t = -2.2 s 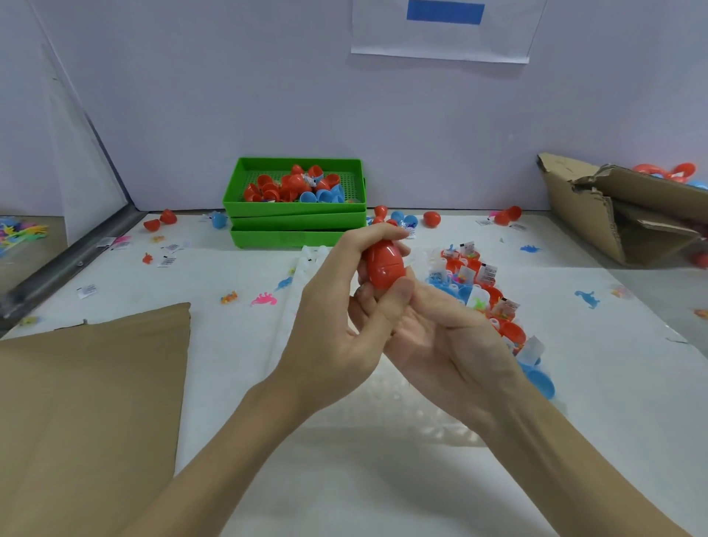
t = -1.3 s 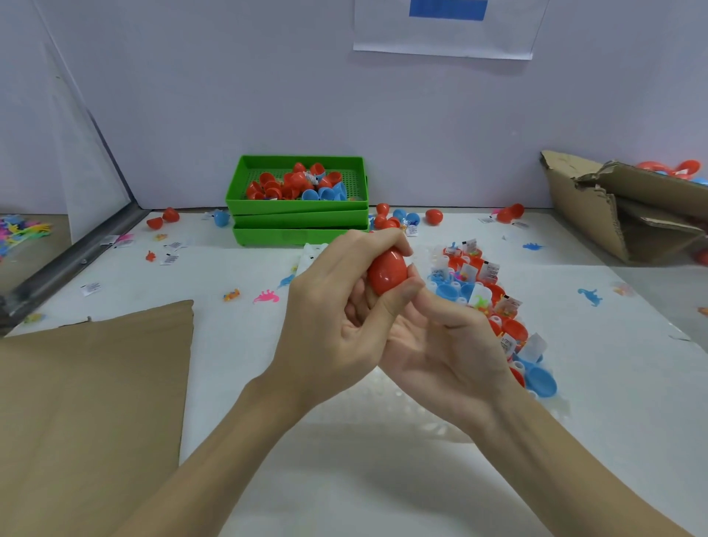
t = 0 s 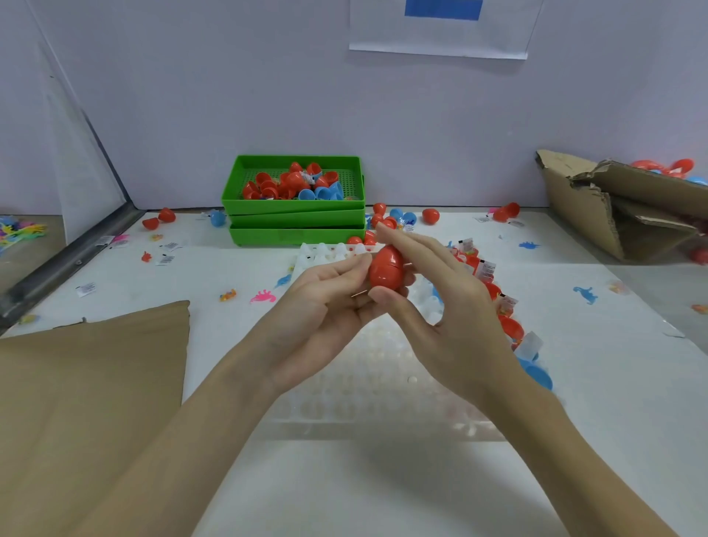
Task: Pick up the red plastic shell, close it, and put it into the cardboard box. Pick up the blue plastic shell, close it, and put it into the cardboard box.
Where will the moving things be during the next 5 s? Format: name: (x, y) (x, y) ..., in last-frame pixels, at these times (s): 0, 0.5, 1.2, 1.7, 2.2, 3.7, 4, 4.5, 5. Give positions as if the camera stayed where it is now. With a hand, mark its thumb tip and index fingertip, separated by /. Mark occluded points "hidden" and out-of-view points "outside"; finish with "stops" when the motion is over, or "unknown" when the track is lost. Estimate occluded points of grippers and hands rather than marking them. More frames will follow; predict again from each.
red plastic egg shell: (386, 269) (397, 271) (400, 274) (388, 275) (387, 280) hidden hidden hidden hidden
blue plastic egg shell: hidden hidden hidden hidden hidden (442, 284) (443, 281) (395, 286) (383, 282)
left hand: (368, 260)/(400, 263) (387, 268)/(412, 282) (389, 258)/(434, 287) (374, 252)/(417, 278) (382, 263)/(415, 288) (348, 267)/(365, 292) (356, 274)/(368, 298) (415, 323)/(383, 268) (392, 292)/(378, 264)
right hand: (375, 286)/(384, 230) (395, 290)/(392, 245) (386, 293)/(387, 250) (376, 294)/(386, 241) (373, 298)/(382, 250) (441, 269)/(433, 258) (439, 262)/(440, 255) (399, 266)/(409, 271) (398, 277)/(400, 271)

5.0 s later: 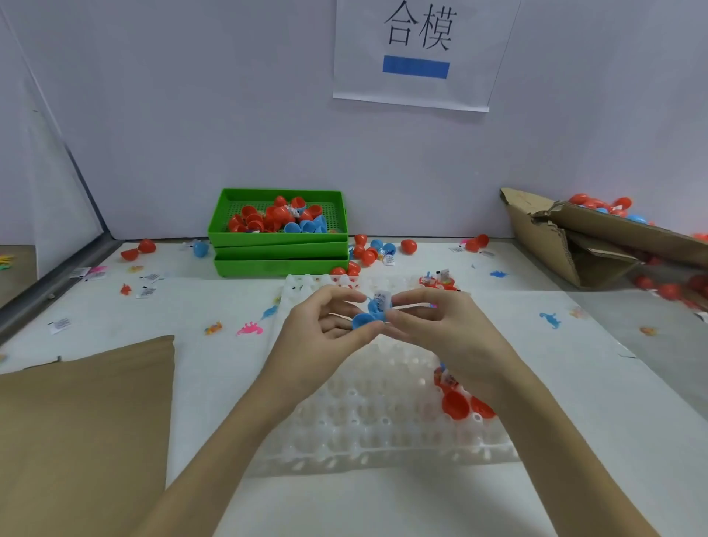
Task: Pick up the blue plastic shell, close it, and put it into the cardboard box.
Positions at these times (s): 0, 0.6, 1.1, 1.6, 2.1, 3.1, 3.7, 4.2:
blue plastic egg shell: (371, 314) (376, 316) (376, 314) (372, 300) (375, 297) (370, 295) (371, 306) (400, 318)
left hand: (379, 324)/(365, 297) (385, 320)/(376, 292) (379, 323)/(370, 313) (377, 317)/(365, 280) (375, 313)/(370, 288) (372, 312)/(360, 273) (360, 322)/(363, 283) (381, 335)/(392, 287)
right hand: (384, 310)/(385, 304) (390, 298)/(377, 285) (379, 308)/(371, 302) (386, 302)/(372, 278) (384, 297)/(384, 275) (389, 303)/(380, 272) (342, 331)/(369, 291) (367, 315)/(370, 297)

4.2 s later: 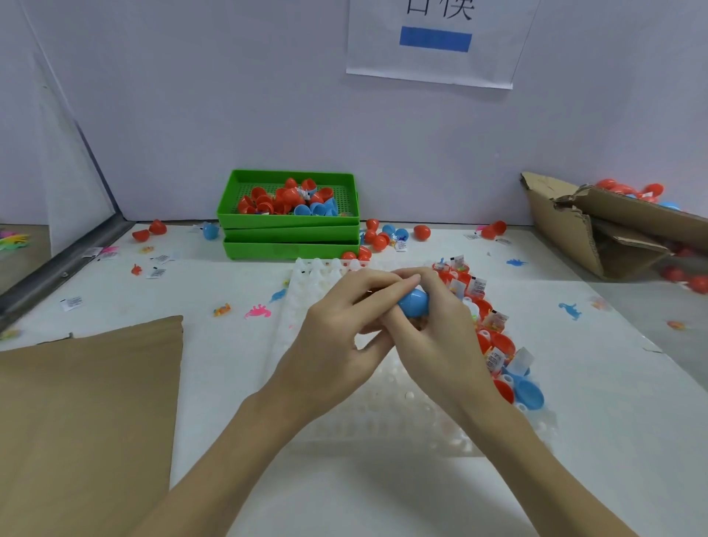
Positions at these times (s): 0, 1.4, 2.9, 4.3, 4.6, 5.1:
blue plastic egg shell: (413, 302) (406, 305) (411, 303) (380, 285) stops
left hand: (392, 321)/(405, 270) (373, 318)/(396, 275) (393, 325)/(411, 280) (387, 301)/(377, 265) stops
right hand: (378, 299)/(382, 281) (374, 301)/(377, 295) (387, 295)/(385, 295) (400, 272)/(391, 276) stops

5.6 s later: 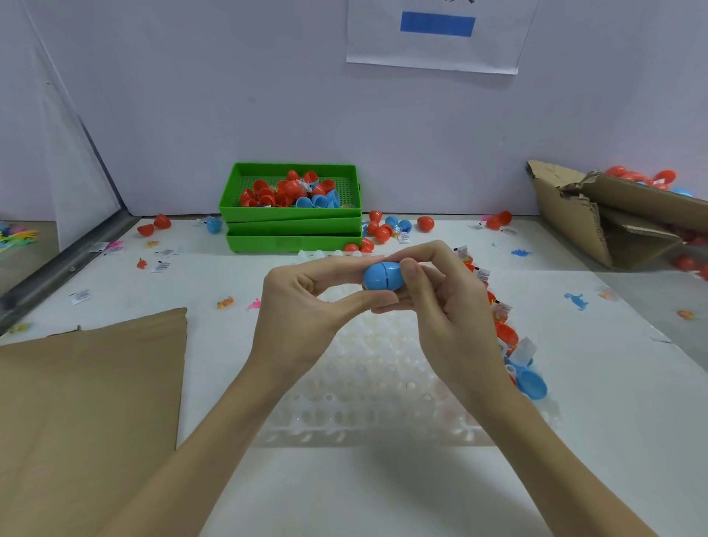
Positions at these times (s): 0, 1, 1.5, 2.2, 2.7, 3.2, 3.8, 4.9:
blue plastic egg shell: (383, 277) (394, 290) (380, 285) (372, 272) (380, 270) (385, 276) (382, 278) (380, 274)
left hand: (386, 292)/(376, 254) (385, 302)/(379, 269) (378, 304)/(384, 267) (389, 278)/(376, 226) (388, 278)/(385, 249) (394, 289)/(387, 256) (388, 294)/(381, 248) (395, 298)/(391, 248)
right hand: (403, 261)/(392, 261) (374, 293)/(375, 283) (368, 294)/(359, 274) (382, 270)/(336, 268) (384, 273)/(345, 261) (396, 266)/(344, 265) (380, 285)/(346, 271) (386, 275)/(344, 267)

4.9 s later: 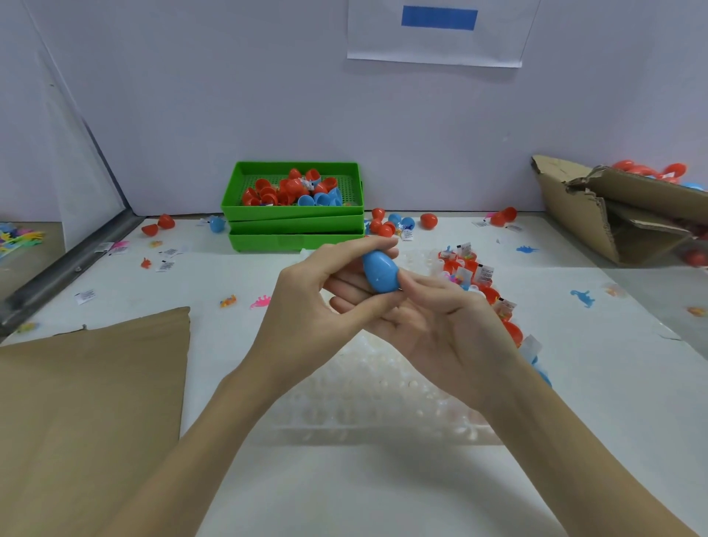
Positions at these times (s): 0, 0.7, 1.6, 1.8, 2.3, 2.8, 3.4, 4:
blue plastic egg shell: (381, 271) (377, 269) (378, 261) (382, 260) (384, 260) (381, 270) (381, 271) (393, 253)
left hand: (396, 296)/(392, 245) (380, 284)/(379, 246) (374, 264)/(380, 238) (376, 262)/(389, 240) (377, 264)/(400, 240) (374, 263)/(379, 249) (363, 267)/(380, 252) (379, 249)/(390, 236)
right hand: (386, 273)/(345, 265) (388, 269)/(345, 262) (388, 260)/(346, 260) (401, 252)/(356, 253) (401, 255)/(362, 252) (366, 290)/(390, 247) (370, 290)/(380, 231) (395, 264)/(383, 221)

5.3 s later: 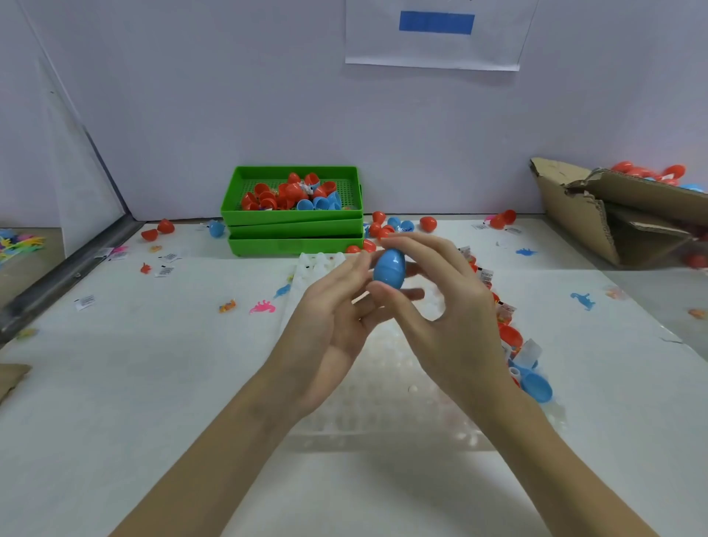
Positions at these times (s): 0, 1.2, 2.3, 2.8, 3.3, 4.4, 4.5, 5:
left hand: (363, 252)/(396, 251) (371, 268)/(373, 249) (401, 290)/(390, 250) (401, 287)/(381, 245) (379, 269)/(381, 251) (370, 259)/(400, 264) (372, 257)/(402, 262) (374, 265)/(396, 268)
right hand: (376, 283)/(387, 243) (396, 271)/(392, 238) (385, 292)/(399, 242) (379, 291)/(397, 237) (375, 293)/(395, 232) (371, 291)/(396, 228) (374, 289)/(396, 229) (387, 289)/(396, 240)

